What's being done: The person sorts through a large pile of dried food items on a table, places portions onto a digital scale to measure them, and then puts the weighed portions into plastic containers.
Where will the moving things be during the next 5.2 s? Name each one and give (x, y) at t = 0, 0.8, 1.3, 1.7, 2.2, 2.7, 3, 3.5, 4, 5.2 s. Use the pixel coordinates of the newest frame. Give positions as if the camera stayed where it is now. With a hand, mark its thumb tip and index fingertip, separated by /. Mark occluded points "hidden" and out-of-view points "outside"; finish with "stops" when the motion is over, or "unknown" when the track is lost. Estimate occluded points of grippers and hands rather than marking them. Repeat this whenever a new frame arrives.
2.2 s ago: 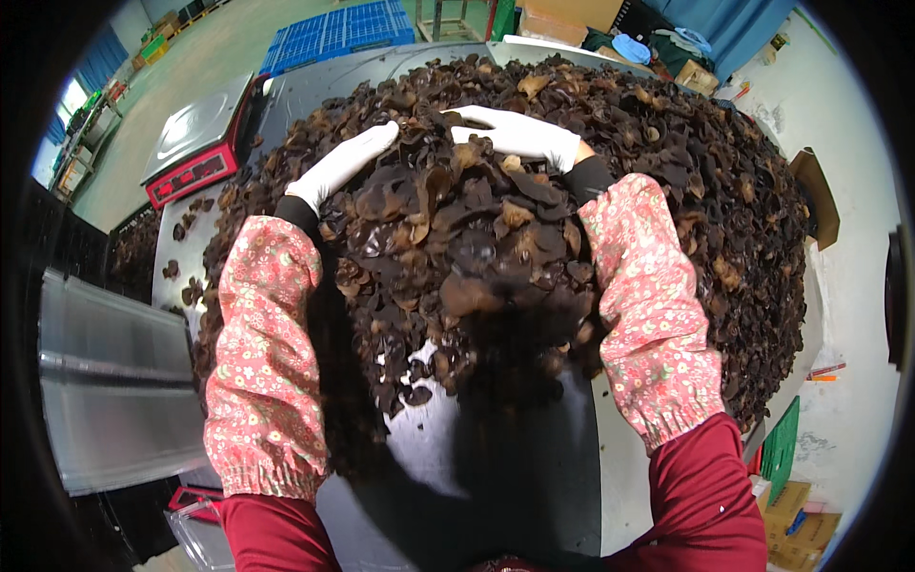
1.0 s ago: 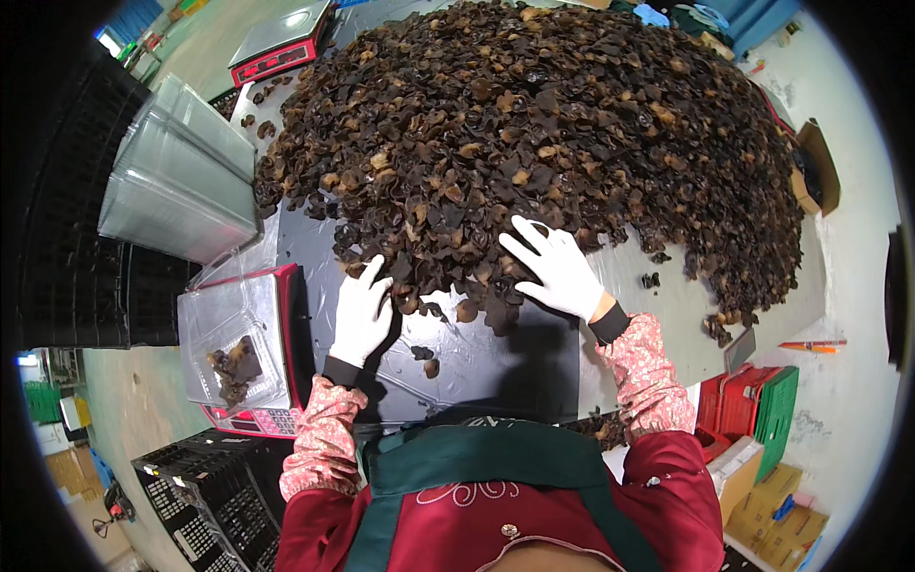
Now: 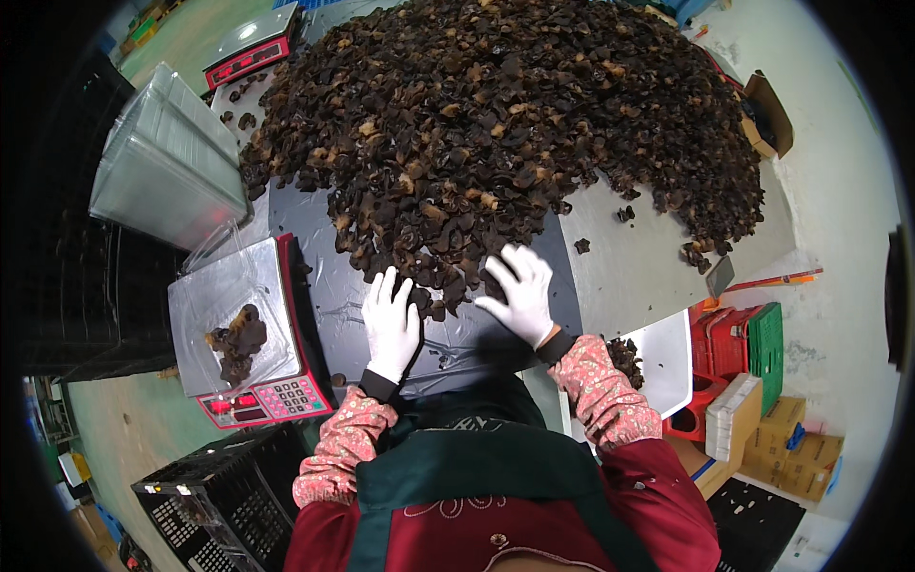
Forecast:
left hand: (413, 306)/(406, 282) (224, 387)/(212, 372) (256, 366)/(194, 339) (254, 358)/(219, 322) (175, 405)/(162, 386) (249, 353)/(226, 341) (236, 360)/(229, 356) (211, 356)/(216, 347) (358, 335)/(369, 332) (214, 372)/(204, 358)
right hand: (478, 299)/(489, 259) (450, 218)/(451, 211) (237, 368)/(213, 358) (378, 243)/(379, 205) (446, 209)/(449, 204) (248, 273)/(251, 263) (243, 327)/(232, 292) (241, 364)/(202, 317) (551, 330)/(549, 314) (370, 249)/(364, 236)

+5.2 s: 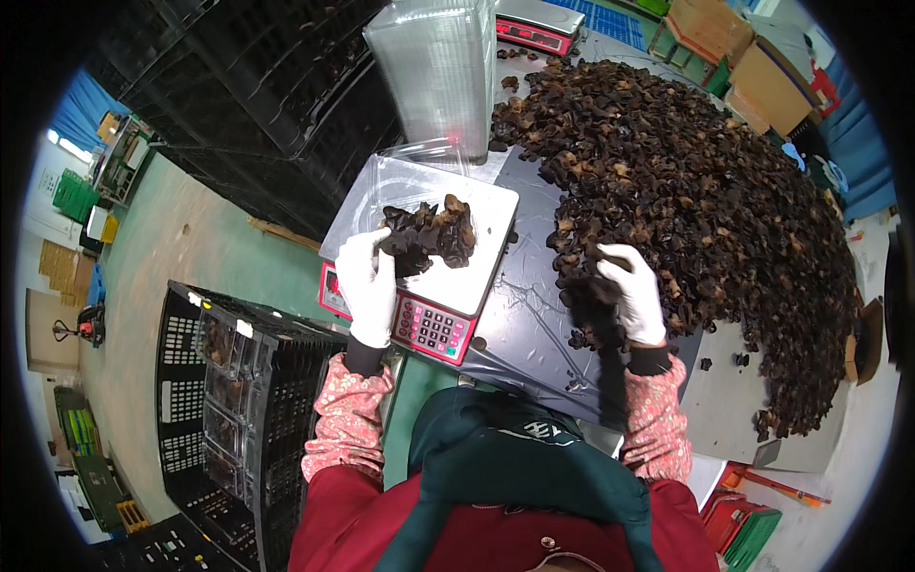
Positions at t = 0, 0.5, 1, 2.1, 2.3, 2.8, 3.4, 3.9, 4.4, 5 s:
clear plastic clamshell container: (423, 214) (423, 214) (423, 214) (423, 214) (423, 214) (423, 214) (423, 214) (423, 214) (438, 217) (436, 241)
left hand: (391, 253)/(394, 234) (386, 262)/(380, 222) (329, 265)/(331, 246) (295, 284)/(302, 267) (329, 291)/(340, 276) (334, 278)/(342, 260) (316, 266)/(329, 253) (293, 273)/(306, 258) (386, 274)/(386, 261) (390, 277)/(401, 271)
right hand: (603, 264)/(602, 251) (422, 228)/(432, 200) (472, 181)/(469, 178) (557, 186)/(554, 185) (536, 271)/(539, 266) (581, 354)/(584, 348) (544, 295)/(543, 282) (531, 167)/(523, 159) (464, 144)/(486, 140) (498, 254)/(492, 273)

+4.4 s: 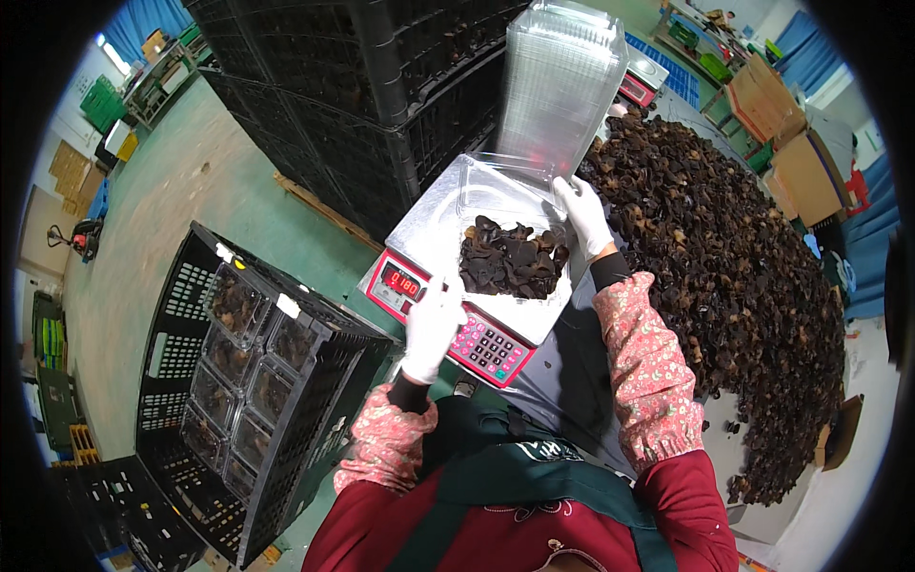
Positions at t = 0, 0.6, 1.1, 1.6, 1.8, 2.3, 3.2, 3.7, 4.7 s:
clear plastic clamshell container: (512, 239) (512, 265) (415, 308) (202, 405) (214, 357) hidden hidden hidden hidden
clear plastic clamshell container: hidden hidden hidden hidden hidden hidden hidden (506, 223) (500, 247)
left hand: (452, 285)/(450, 269) (456, 289)/(465, 284) (354, 372)/(325, 335) (181, 400)/(183, 388) (197, 356)/(189, 365) (216, 190)/(236, 167) outside (458, 277)/(474, 272) (598, 335)/(606, 320)
right hand: (553, 174)/(566, 174) (567, 292)/(554, 308) (489, 379)/(482, 391) (441, 373)/(423, 365) (458, 361)/(443, 355) (601, 336)/(588, 334) (628, 443)/(625, 437) (641, 352)/(667, 336) (627, 367)/(632, 353)

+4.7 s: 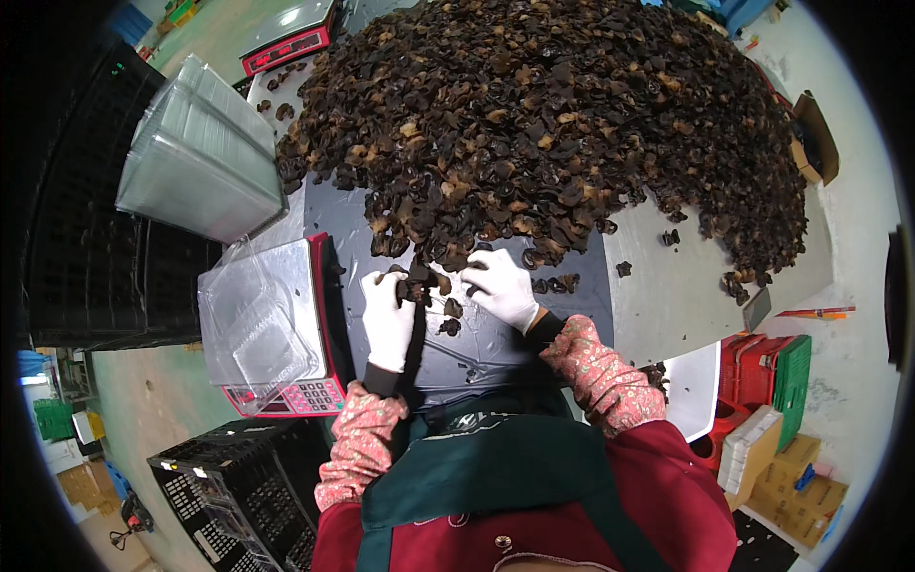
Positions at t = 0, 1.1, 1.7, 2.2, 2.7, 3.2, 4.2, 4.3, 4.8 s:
left hand: (409, 295)/(402, 277) (243, 378)/(221, 341) (413, 292)/(399, 263) (406, 311)/(400, 298) (225, 373)/(210, 354) (261, 368)/(211, 341) (292, 442)/(297, 427) (312, 436)/(314, 421) (278, 433)/(280, 418)
right hand: (472, 291)/(464, 275) (240, 367)/(218, 348) (438, 277)/(442, 263) (474, 253)/(474, 255) (228, 360)/(227, 342) (258, 352)/(231, 337) (479, 317)/(474, 294) (473, 334)/(457, 314) (318, 312)/(305, 291)

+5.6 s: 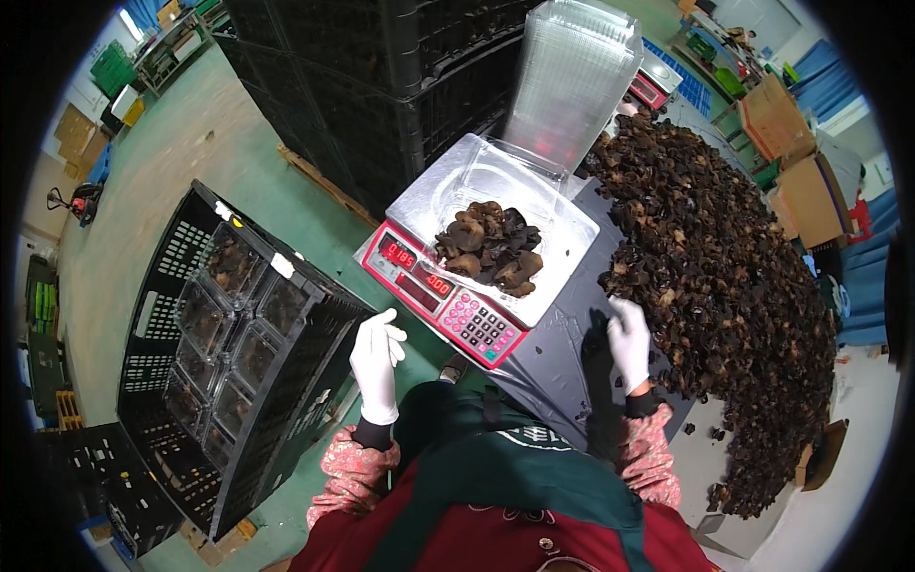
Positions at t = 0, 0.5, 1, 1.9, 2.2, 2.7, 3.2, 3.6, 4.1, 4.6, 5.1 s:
clear plastic clamshell container: (496, 226) (499, 226) (496, 250) (211, 342) (194, 381) hidden hidden hidden hidden hidden hidden
clear plastic clamshell container: hidden hidden hidden hidden hidden hidden hidden outside (504, 229) (539, 238) (539, 238)
left hand: (379, 323)/(394, 315) (356, 269)/(373, 250) (416, 259)/(442, 256) (184, 395)/(190, 373) (153, 361)/(167, 352) (429, 38)/(455, 27) (546, 21)/(546, 23) outside (447, 285)/(459, 274) (637, 307)/(646, 288) (614, 333)/(615, 326)
right hand: (615, 316)/(614, 301) (567, 175)/(589, 169) (548, 284)/(560, 289) (347, 452)/(308, 417) (450, 376)/(438, 370) (561, 387)/(550, 385) (608, 426)/(614, 416) (616, 393)/(620, 387) (661, 438)/(674, 433) (633, 352)/(645, 336) (657, 290)/(657, 295)

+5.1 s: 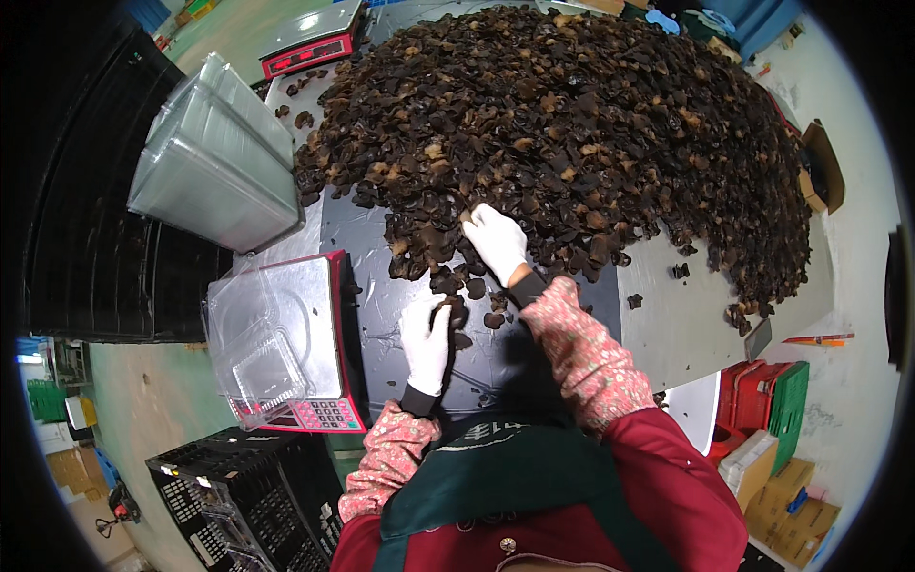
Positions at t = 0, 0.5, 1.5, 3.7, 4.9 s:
light brown wood ear mushroom piece: (466, 217) (494, 301) hidden hidden hidden
bunch of dark wood ear mushrooms: (452, 307) (444, 309) (423, 313) (457, 279) (256, 343)
left hand: (446, 309)/(442, 301) (441, 315)/(438, 302) (420, 318)/(412, 298) (454, 304)/(443, 248) (260, 378)/(241, 344)
right hand: (464, 219)/(473, 220) (498, 313)/(485, 282) (621, 355)/(650, 326) (469, 286)/(461, 239) (266, 382)/(267, 365)

